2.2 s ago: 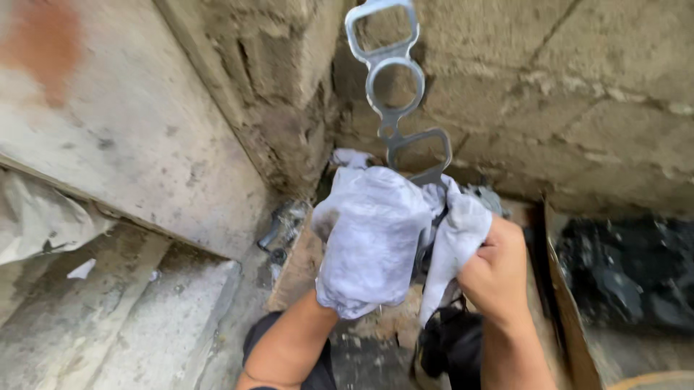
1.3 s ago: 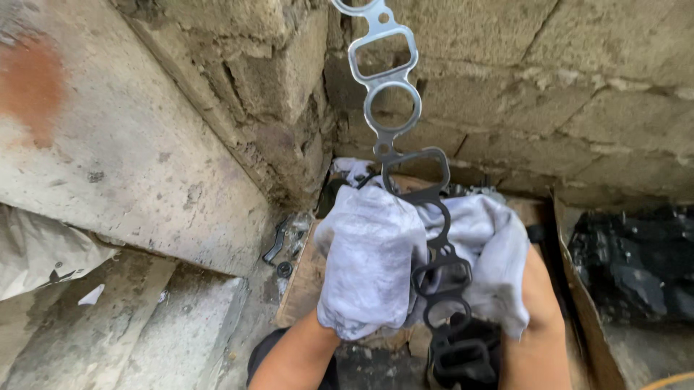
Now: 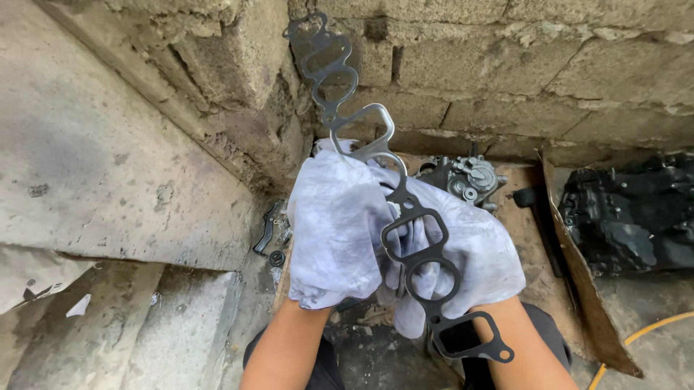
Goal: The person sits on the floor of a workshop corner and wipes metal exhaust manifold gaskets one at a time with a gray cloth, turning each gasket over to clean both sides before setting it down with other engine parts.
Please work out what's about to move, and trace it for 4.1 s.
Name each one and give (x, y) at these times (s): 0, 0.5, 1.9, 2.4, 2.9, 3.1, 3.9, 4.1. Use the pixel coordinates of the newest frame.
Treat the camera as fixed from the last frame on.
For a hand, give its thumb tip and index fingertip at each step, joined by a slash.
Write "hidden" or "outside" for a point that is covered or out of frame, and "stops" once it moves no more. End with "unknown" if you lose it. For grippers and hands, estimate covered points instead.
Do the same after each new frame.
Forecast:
metal manifold gasket: (374, 152) (384, 146) (387, 150) (416, 166) (428, 174) (457, 191) (426, 173) (400, 188)
gray cloth: (374, 233) (360, 221) (378, 230) (390, 235) (406, 230) (423, 235) (399, 219) (387, 217)
left hand: (372, 194)/(371, 177) (382, 186)/(380, 173) (381, 204)/(386, 200) (399, 203)/(398, 198) (421, 210)/(425, 204) (437, 212)/(443, 206) (407, 183)/(405, 173) (389, 173)/(393, 170)
right hand: (430, 209)/(404, 192) (420, 240)/(403, 225) (447, 224)/(437, 210) (467, 193)/(443, 186) (468, 183)/(448, 179) (469, 191)/(461, 185) (425, 207)/(435, 193) (409, 222)/(413, 197)

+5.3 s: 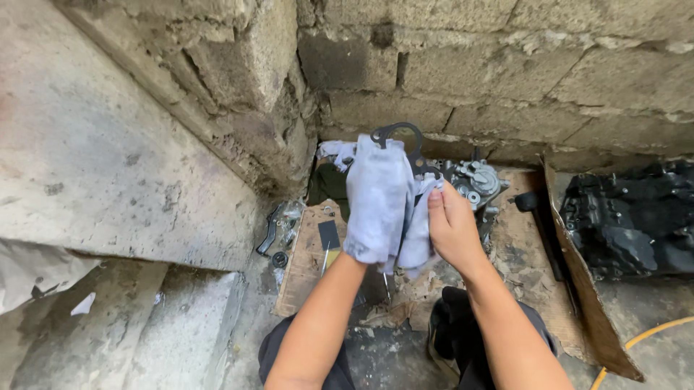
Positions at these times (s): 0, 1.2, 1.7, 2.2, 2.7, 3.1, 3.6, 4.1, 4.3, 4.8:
metal manifold gasket: (416, 173) (420, 231) (432, 205) (446, 203) (447, 209) (457, 188) (430, 186) (426, 189) (445, 179) (440, 174)
gray cloth: (388, 206) (385, 206) (401, 213) (417, 220) (422, 218) (419, 229) (413, 215) (405, 210) (424, 226) (415, 218)
left hand: (406, 178)/(401, 169) (420, 195)/(417, 185) (420, 202)/(421, 189) (449, 202)/(451, 188) (437, 199)/(442, 190) (452, 217)/(450, 204) (414, 194)/(415, 182) (412, 200)/(410, 187) (447, 213)/(447, 200) (440, 212)/(438, 204)
right hand: (431, 193)/(423, 198) (438, 181)/(429, 199) (479, 159)/(464, 161) (482, 160)/(458, 165) (511, 177)/(479, 173) (494, 171)/(467, 176) (462, 175)/(446, 154) (429, 195)/(425, 181) (456, 175)/(451, 177) (450, 187)/(444, 178)

